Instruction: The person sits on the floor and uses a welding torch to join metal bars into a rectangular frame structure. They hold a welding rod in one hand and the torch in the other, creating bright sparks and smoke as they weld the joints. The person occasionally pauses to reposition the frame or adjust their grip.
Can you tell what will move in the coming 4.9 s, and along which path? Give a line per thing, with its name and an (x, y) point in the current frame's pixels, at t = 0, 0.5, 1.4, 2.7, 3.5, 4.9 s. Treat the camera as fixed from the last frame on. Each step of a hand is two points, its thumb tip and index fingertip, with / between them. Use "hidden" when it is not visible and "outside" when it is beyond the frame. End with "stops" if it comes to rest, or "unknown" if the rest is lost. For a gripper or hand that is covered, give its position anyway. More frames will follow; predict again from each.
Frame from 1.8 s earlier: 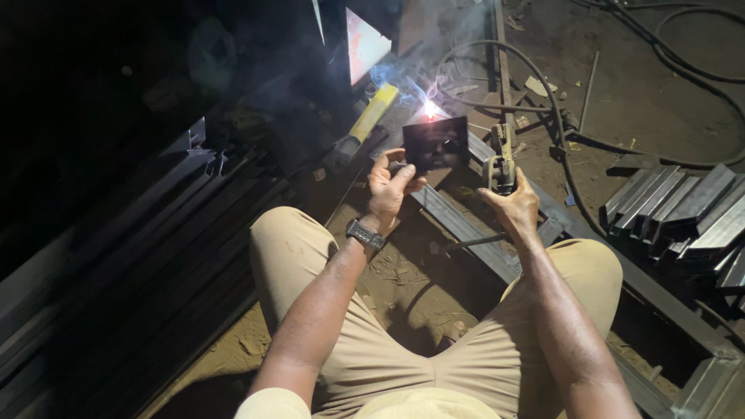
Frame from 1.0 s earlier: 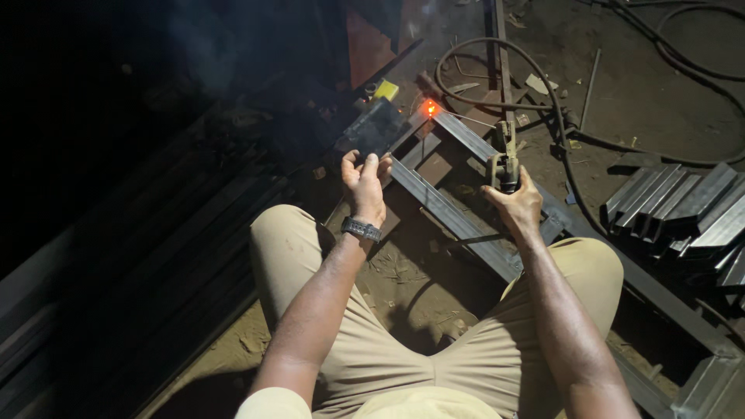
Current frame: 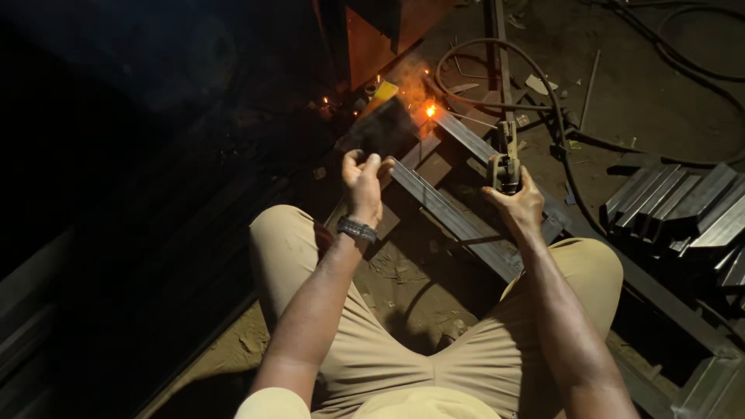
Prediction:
dark rectangular welding glass: (380, 129) (409, 133) (418, 142) hidden (423, 138) (422, 140)
welding electrode holder with rod: (506, 164) (502, 168) (505, 168) (503, 168) (500, 166) (468, 187)
left hand: (374, 157)/(365, 150) (391, 158)/(386, 150) (402, 163)/(397, 153) (406, 171)/(403, 157) (403, 166)/(397, 152) (402, 163)/(398, 154)
right hand: (484, 191)/(517, 165) (481, 194)/(517, 169) (483, 191)/(525, 165) (478, 189)/(518, 164) (479, 190)/(510, 166) (471, 214)/(492, 166)

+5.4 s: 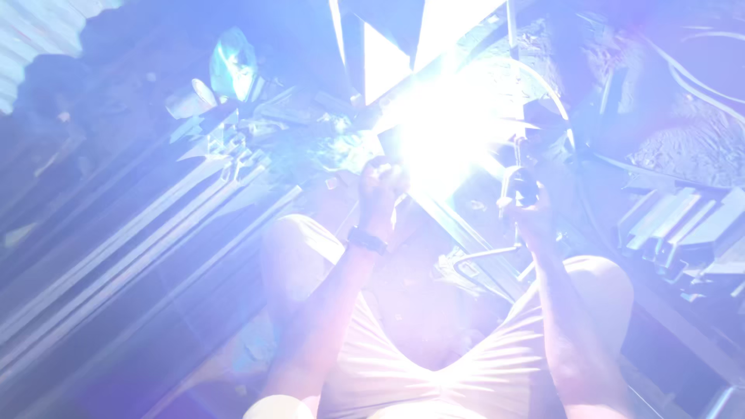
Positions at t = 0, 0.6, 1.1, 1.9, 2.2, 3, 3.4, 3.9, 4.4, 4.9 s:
dark rectangular welding glass: (391, 142) (346, 132) (366, 133) (458, 166) (423, 147) (437, 154) (458, 170) (442, 156) (385, 136) (436, 153)
welding electrode holder with rod: (520, 180) (499, 182) (495, 181) (500, 185) (500, 181) (496, 185) (500, 188) (498, 185) stops
left hand: (394, 174)/(388, 163) (348, 163)/(338, 160) (363, 162)/(355, 157) (426, 188)/(427, 170) (406, 169)/(400, 161) (413, 180)/(408, 165) (428, 187)/(428, 171) (417, 179)/(415, 166) (378, 164)/(369, 159) (410, 177)/(407, 160)
right hand: (501, 210)/(522, 187) (481, 210)/(511, 187) (477, 209)/(511, 185) (477, 208)/(504, 185) (479, 205)/(511, 180) (475, 212)/(507, 190) (478, 213)/(505, 194) (482, 206)/(508, 182) (478, 206)/(506, 186) (476, 206)/(506, 185)

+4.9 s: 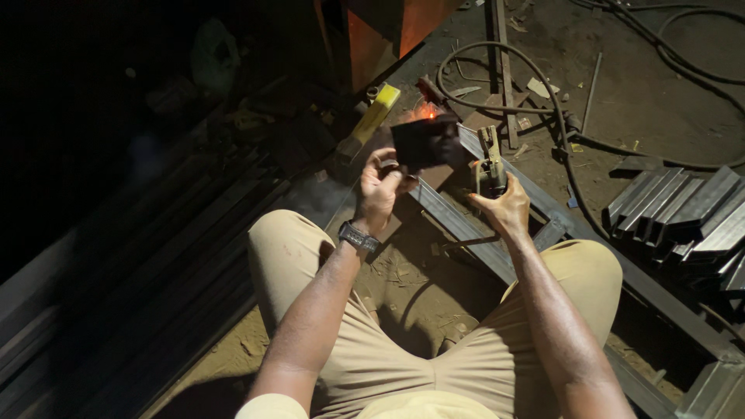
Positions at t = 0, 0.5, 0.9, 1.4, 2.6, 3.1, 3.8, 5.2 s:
dark rectangular welding glass: (426, 143) (396, 136) (376, 130) (398, 128) (397, 132) (443, 152) (397, 133) (361, 137)
left hand: (401, 169)/(397, 152) (408, 193)/(400, 163) (368, 159)/(358, 154) (384, 159)/(375, 151) (383, 160)/(377, 153) (416, 179)/(411, 163) (383, 161)/(375, 154) (361, 166)/(354, 163)

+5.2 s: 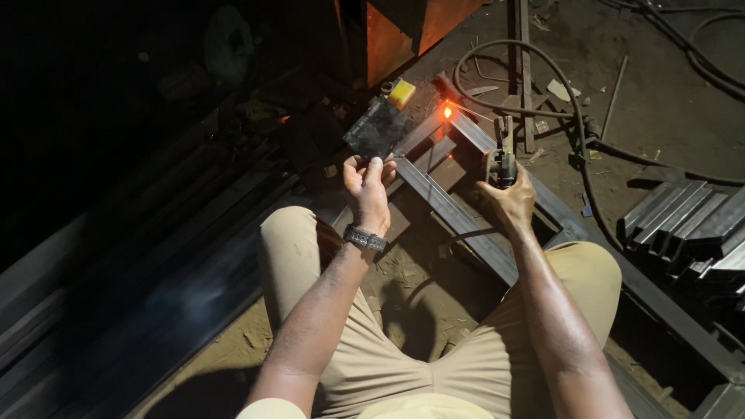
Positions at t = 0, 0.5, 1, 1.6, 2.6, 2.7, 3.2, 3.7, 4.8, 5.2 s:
dark rectangular welding glass: (377, 129) (471, 157) (403, 128) (442, 142) (379, 129) (376, 127) (441, 143) (476, 169) (427, 137) (461, 160)
left hand: (375, 159)/(368, 155) (428, 191)/(432, 166) (392, 157)/(386, 153) (415, 171)/(411, 157) (374, 158)/(364, 154) (371, 157)/(361, 153) (410, 178)/(405, 158) (439, 191)/(437, 174) (404, 167)/(398, 152) (424, 187)/(426, 163)

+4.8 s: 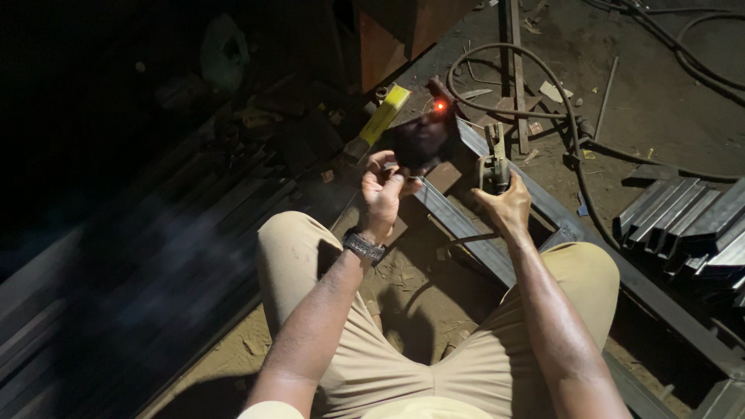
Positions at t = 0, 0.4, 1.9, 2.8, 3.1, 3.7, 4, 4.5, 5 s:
dark rectangular welding glass: (425, 139) (459, 161) (453, 155) (371, 132) (385, 130) (457, 163) (402, 135) (381, 135) (460, 166)
left hand: (403, 169)/(396, 154) (422, 189)/(424, 165) (419, 185)/(416, 164) (368, 161)/(358, 157) (378, 162)/(367, 155) (421, 189)/(420, 169) (389, 165)/(381, 156) (377, 166)/(366, 161) (422, 192)/(423, 167)

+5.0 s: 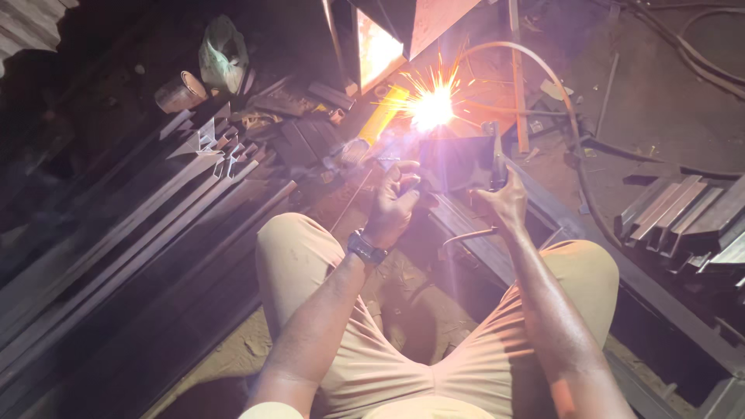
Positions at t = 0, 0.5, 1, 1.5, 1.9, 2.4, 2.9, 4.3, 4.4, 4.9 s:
dark rectangular welding glass: (456, 164) (413, 143) (378, 137) (390, 137) (452, 158) (407, 141) (356, 140) (369, 137) (369, 138) (440, 153)
left hand: (420, 191)/(420, 167) (397, 168)/(387, 157) (375, 167)/(364, 163) (383, 169)/(371, 161) (414, 194)/(414, 169) (393, 166)/(383, 159) (358, 171)/(352, 168) (367, 169)/(358, 166) (367, 170)/(358, 167) (409, 187)/(405, 166)

